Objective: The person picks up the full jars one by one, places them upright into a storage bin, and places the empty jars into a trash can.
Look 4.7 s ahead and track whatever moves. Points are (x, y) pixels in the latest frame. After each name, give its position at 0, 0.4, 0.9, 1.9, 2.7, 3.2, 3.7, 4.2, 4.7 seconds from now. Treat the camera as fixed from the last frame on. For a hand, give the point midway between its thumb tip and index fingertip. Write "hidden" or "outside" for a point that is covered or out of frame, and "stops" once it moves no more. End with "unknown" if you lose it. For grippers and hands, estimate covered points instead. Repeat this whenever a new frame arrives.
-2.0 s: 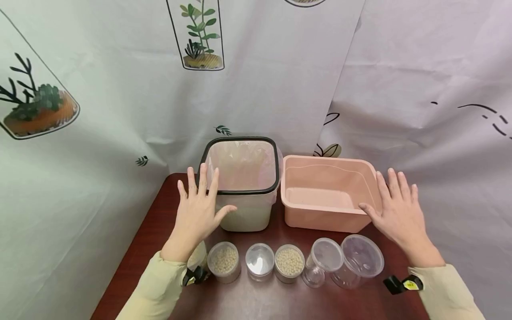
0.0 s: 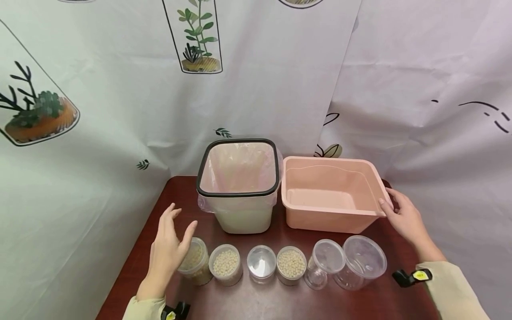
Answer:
clear lidded jar of pale beans: (195, 261) (195, 261) (195, 261) (195, 261) (193, 259) (194, 260) (185, 245) (198, 235) (221, 232)
left hand: (179, 220) (178, 232) (179, 241) (190, 261) (191, 262) (189, 261) (175, 250) (188, 240) (215, 235)
right hand: (385, 196) (384, 198) (386, 201) (388, 206) stops

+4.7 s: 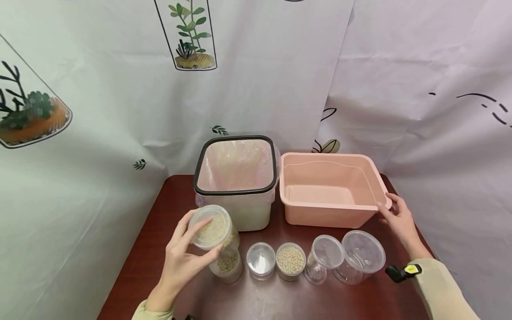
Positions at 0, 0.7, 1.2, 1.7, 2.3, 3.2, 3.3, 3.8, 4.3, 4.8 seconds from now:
clear lidded jar of pale beans: (214, 231) (244, 224) (260, 220) (275, 210) (287, 198) (304, 180) (305, 179) (309, 173) (311, 175) (307, 179)
left hand: (212, 234) (243, 228) (259, 224) (275, 217) (291, 206) (308, 187) (309, 185) (315, 179) (315, 179) (311, 181)

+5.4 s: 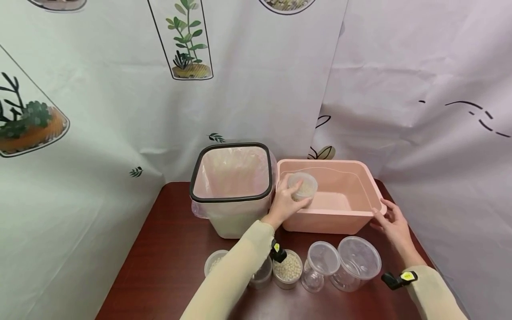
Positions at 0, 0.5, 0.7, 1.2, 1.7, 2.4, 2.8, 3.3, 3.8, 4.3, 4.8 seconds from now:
clear lidded jar of pale beans: (302, 188) (302, 191) (302, 193) (301, 196) (302, 198) stops
left hand: (304, 191) (306, 194) (306, 195) (305, 198) (302, 202) (304, 198) (303, 199) (300, 200) (296, 208) (286, 218) (277, 229)

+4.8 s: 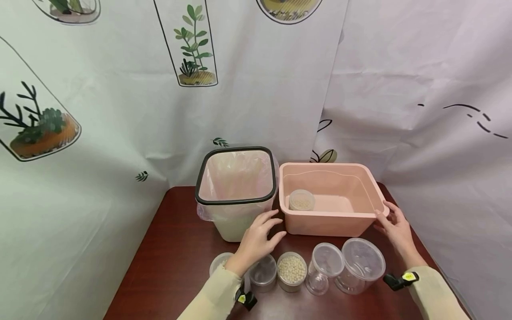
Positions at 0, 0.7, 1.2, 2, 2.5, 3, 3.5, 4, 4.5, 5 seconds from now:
clear lidded jar of pale beans: (222, 266) (222, 266) (222, 266) (222, 266) (229, 269) (229, 267) (228, 255) (236, 236) (261, 223) (279, 214)
left hand: (281, 230) (261, 246) (243, 257) (229, 278) (231, 278) (229, 273) (225, 264) (230, 251) (251, 241) (274, 230)

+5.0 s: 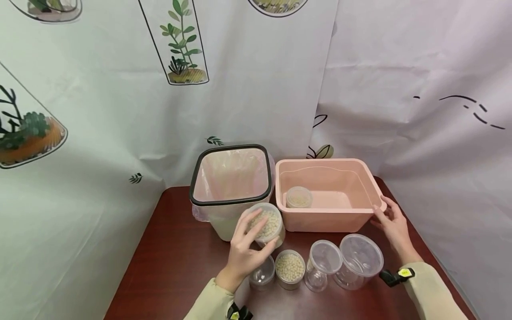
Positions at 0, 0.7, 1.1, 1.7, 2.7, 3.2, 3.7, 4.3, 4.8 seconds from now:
clear lidded jar of pale beans: (266, 225) (287, 207) (302, 197) (312, 186) (325, 185) (331, 187) (330, 196) (330, 198) (326, 203)
left hand: (269, 230) (292, 213) (308, 202) (317, 190) (331, 188) (337, 193) (336, 200) (334, 203) (328, 202)

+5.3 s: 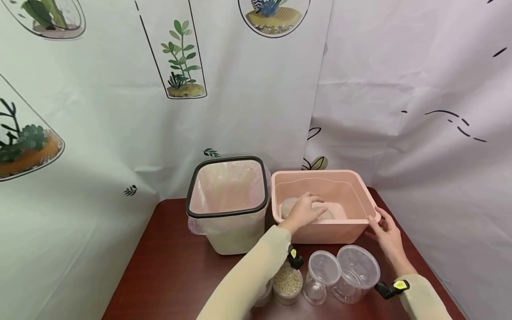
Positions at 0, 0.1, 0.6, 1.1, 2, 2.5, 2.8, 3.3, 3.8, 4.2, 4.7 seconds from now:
clear lidded jar of pale beans: (287, 284) (287, 284) (287, 284) (287, 284) (287, 284) (287, 284) (290, 282) (289, 281) (290, 279) (288, 271) (284, 256)
left hand: (325, 206) (325, 206) (321, 208) (315, 218) (302, 253) (298, 278) (296, 287) (295, 288) (296, 283) (293, 272) (289, 257)

